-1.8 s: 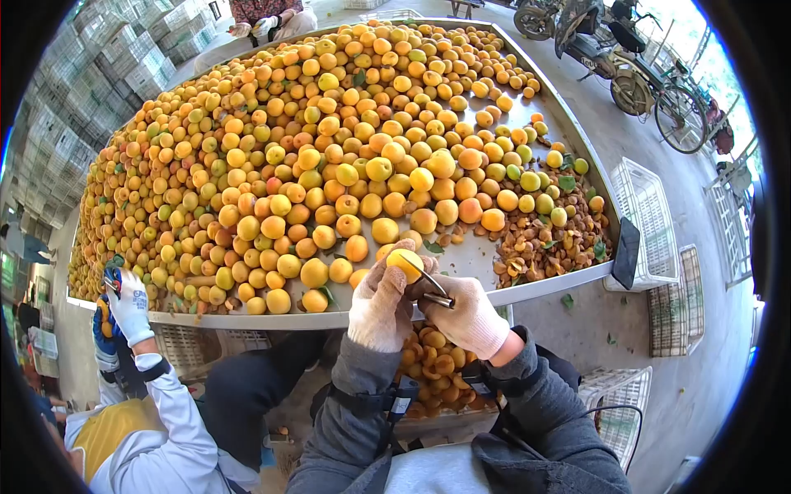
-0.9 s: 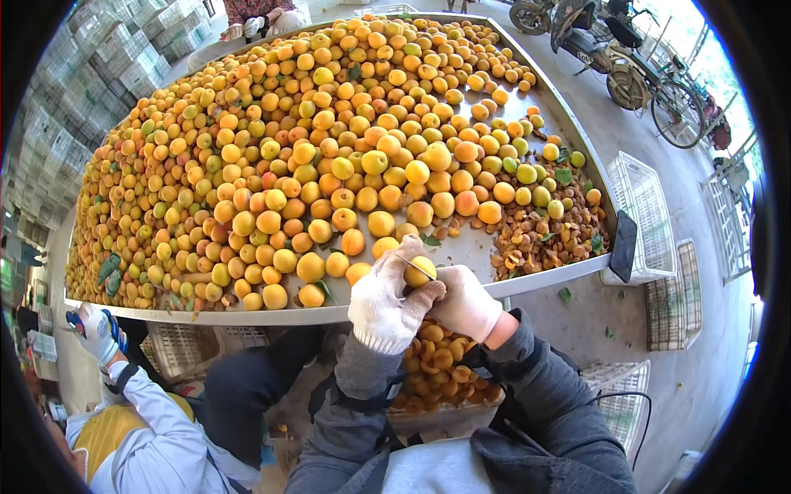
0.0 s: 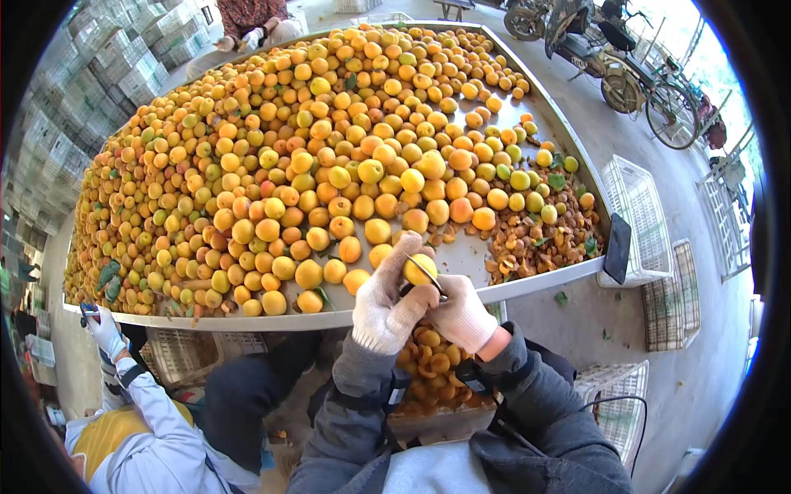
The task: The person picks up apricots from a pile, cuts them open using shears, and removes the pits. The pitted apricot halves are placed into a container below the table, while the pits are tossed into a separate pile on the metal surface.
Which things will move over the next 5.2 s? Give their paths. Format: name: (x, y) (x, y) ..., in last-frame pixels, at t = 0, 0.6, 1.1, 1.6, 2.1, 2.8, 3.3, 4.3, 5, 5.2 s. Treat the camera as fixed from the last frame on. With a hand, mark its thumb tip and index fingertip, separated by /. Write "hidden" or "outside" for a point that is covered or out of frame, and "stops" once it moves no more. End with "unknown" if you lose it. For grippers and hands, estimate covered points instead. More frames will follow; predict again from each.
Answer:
curved knife with red handle: (436, 287) (423, 271) (471, 267) (469, 294) (506, 229) (437, 226) (414, 266) (469, 243) (452, 290) (455, 288)
yellow apricot: (419, 269) (420, 277) (438, 280) (392, 270) (407, 287) (396, 284) (392, 261) hidden hidden hidden
orange apricot: (483, 219) (483, 219) (483, 219) (483, 219) (483, 219) (483, 219) (483, 219) (430, 267) (424, 267) (438, 274)
left hand: (438, 291)/(418, 244) (439, 291)/(416, 249) (439, 295)/(429, 250) (357, 255)/(402, 250) (383, 260)/(411, 272) (377, 255)/(416, 270) (378, 256)/(395, 247) (419, 273)/(425, 247) (406, 267)/(432, 249) (433, 276)/(433, 250)
right hand: (416, 300)/(414, 295) (412, 310)/(400, 301) (439, 286)/(437, 263) (450, 303)/(442, 293) (458, 212)/(455, 190) (426, 199)/(422, 187) (396, 270)/(404, 252) (450, 256)/(439, 257) (442, 304)/(433, 296) (441, 296)/(438, 295)

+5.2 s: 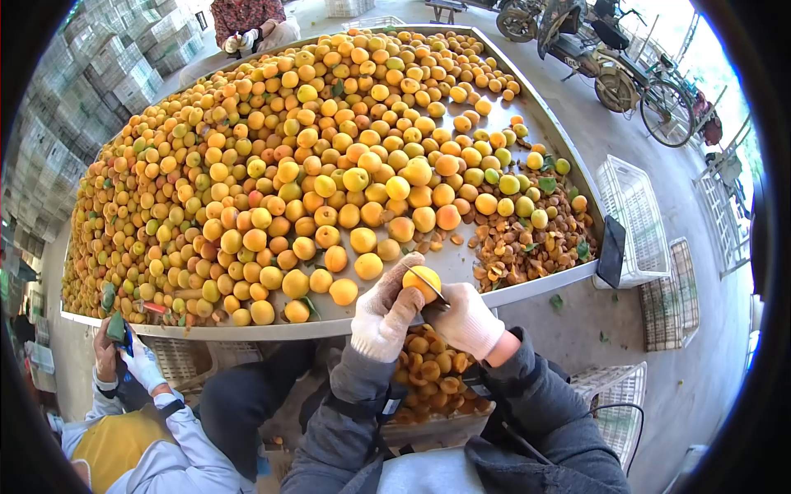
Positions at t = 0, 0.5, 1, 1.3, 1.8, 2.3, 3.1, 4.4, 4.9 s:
curved knife with red handle: (439, 298) (453, 284) (469, 268) (474, 261) (473, 305) (497, 247) (442, 235) (403, 263) (411, 302)
orange apricot: (421, 284) (430, 291) (432, 295) (420, 280) (386, 285) (405, 294) (355, 271) hidden hidden
golden apricot: (388, 249) (388, 249) (388, 249) (388, 249) (388, 249) (388, 249) (388, 249) (384, 274) (390, 280)
left hand: (412, 288)/(414, 260) (442, 308)/(430, 264) (444, 308)/(428, 267) (404, 285)/(411, 259) (356, 269)/(390, 254) (382, 274)/(410, 273) (336, 264)/(352, 255) (342, 272)/(372, 260) (374, 301)/(371, 256)
right hand: (424, 307)/(422, 305) (419, 321)/(412, 314) (435, 284)/(438, 269) (450, 264)/(439, 257) (450, 313)/(445, 301) (449, 232)/(450, 210) (418, 229)/(406, 213) (383, 300)/(362, 254) (401, 318)/(390, 307)

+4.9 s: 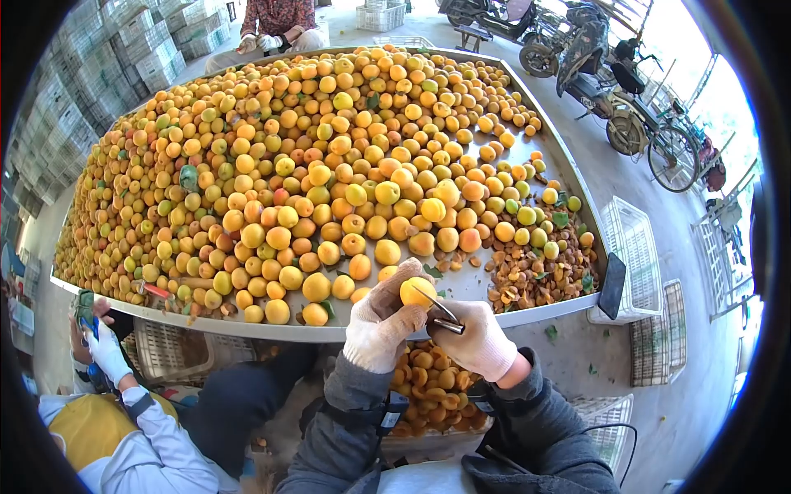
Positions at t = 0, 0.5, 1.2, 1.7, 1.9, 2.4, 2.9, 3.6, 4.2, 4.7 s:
curved knife with red handle: (445, 314) (443, 304) (475, 328) (490, 288) (482, 282) (441, 288) (534, 274) (501, 239) (494, 268) (478, 245)
golden apricot: (418, 293) (426, 291) (419, 286) (459, 304) (442, 300) (398, 289) (399, 289) (412, 302) stops
left hand: (418, 309)/(413, 267) (443, 308)/(421, 266) (429, 302)/(416, 263) (462, 324)/(458, 284) (440, 311)/(440, 275) (368, 285)/(382, 265) (371, 279)/(403, 270) (394, 287)/(415, 284) stops
right hand: (435, 328)/(424, 317) (427, 316)/(428, 308) (464, 331)/(455, 332) (458, 307)/(459, 296) (448, 291)/(449, 288) (407, 300)/(404, 293) (483, 274)/(479, 257) (460, 231)/(455, 211) (450, 248)/(442, 232) (467, 221)/(463, 203)

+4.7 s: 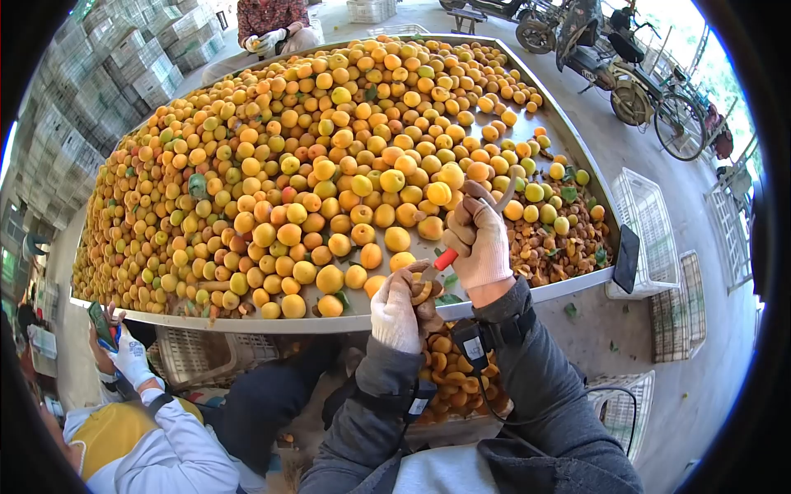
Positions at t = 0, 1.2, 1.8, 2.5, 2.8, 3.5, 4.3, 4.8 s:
curved knife with red handle: (482, 225) (388, 257) (208, 164) (213, 167) (185, 186) (247, 122) (440, 162) (582, 258)
golden apricot: (423, 291) (385, 242) (230, 261) (247, 254) (267, 266) (275, 262) (280, 246) (459, 356)
green leaf-wrapped dumpling: (198, 186) (198, 186) (198, 186) (198, 186) (219, 160) (264, 114) (264, 70) (264, 70)
left hand: (397, 270)/(423, 266) (378, 246)/(384, 231) (151, 328)/(152, 308) (129, 370)/(127, 354) (158, 366)/(156, 345) (165, 358)/(149, 358) (246, 260)/(275, 232) (390, 318)/(390, 285)
right hand: (469, 201)/(464, 184) (396, 259)/(392, 248) (199, 184)/(215, 178) (196, 175)/(205, 175) (188, 199)/(195, 186) (227, 104)/(225, 110) (418, 147)/(414, 140) (582, 234)/(570, 222)

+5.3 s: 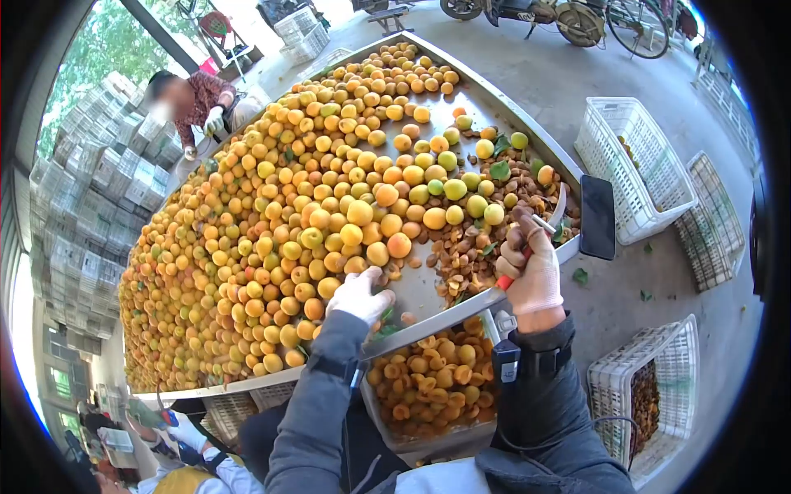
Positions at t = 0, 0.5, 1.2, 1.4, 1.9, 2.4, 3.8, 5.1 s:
curved knife with red handle: (536, 237) (566, 204) (587, 187) (597, 193) (595, 193) (577, 198) (419, 272) (375, 328)
yellow apricot: (434, 219) (434, 219) (434, 219) (434, 219) hidden hidden (341, 306) (350, 317)
left hand: (389, 296)/(375, 273) (408, 322)/(372, 293) (526, 248)/(487, 217) (456, 246)/(449, 249) (464, 209)/(445, 199) (447, 240)/(436, 226) (331, 321)/(332, 289) (347, 339)/(326, 298)
right hand: (525, 219)/(516, 209) (559, 180)/(550, 172) (583, 168)/(570, 158) (596, 169)/(584, 159) (596, 168)/(583, 157) (578, 172)/(566, 163) (404, 290)/(398, 277) (371, 341)/(363, 331)

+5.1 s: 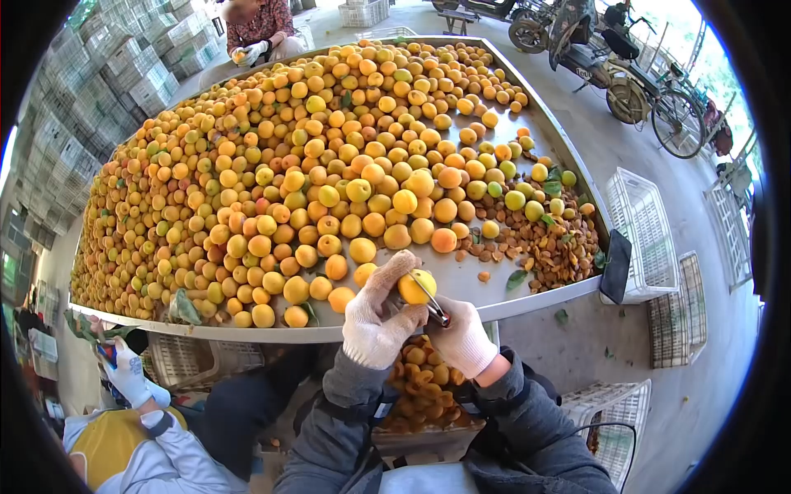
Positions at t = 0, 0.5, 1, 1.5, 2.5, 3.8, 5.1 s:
curved knife with red handle: (434, 305) (437, 307) (428, 308) (434, 311) hidden hidden (462, 274)
yellow apricot: (417, 287) (424, 303) (413, 295) (422, 303) (426, 296) (432, 302) hidden
left hand: (423, 310)/(406, 258) (440, 319)/(416, 268) (423, 314)/(411, 267) (428, 322)/(415, 266) (430, 309)/(414, 267) (445, 319)/(427, 274) (431, 310)/(428, 274)
right hand: (425, 318)/(418, 306) (413, 332)/(412, 318) (412, 324)/(413, 314) (415, 329)/(410, 313) (417, 310)/(413, 301) (428, 330)/(417, 325) (434, 285)/(429, 280)

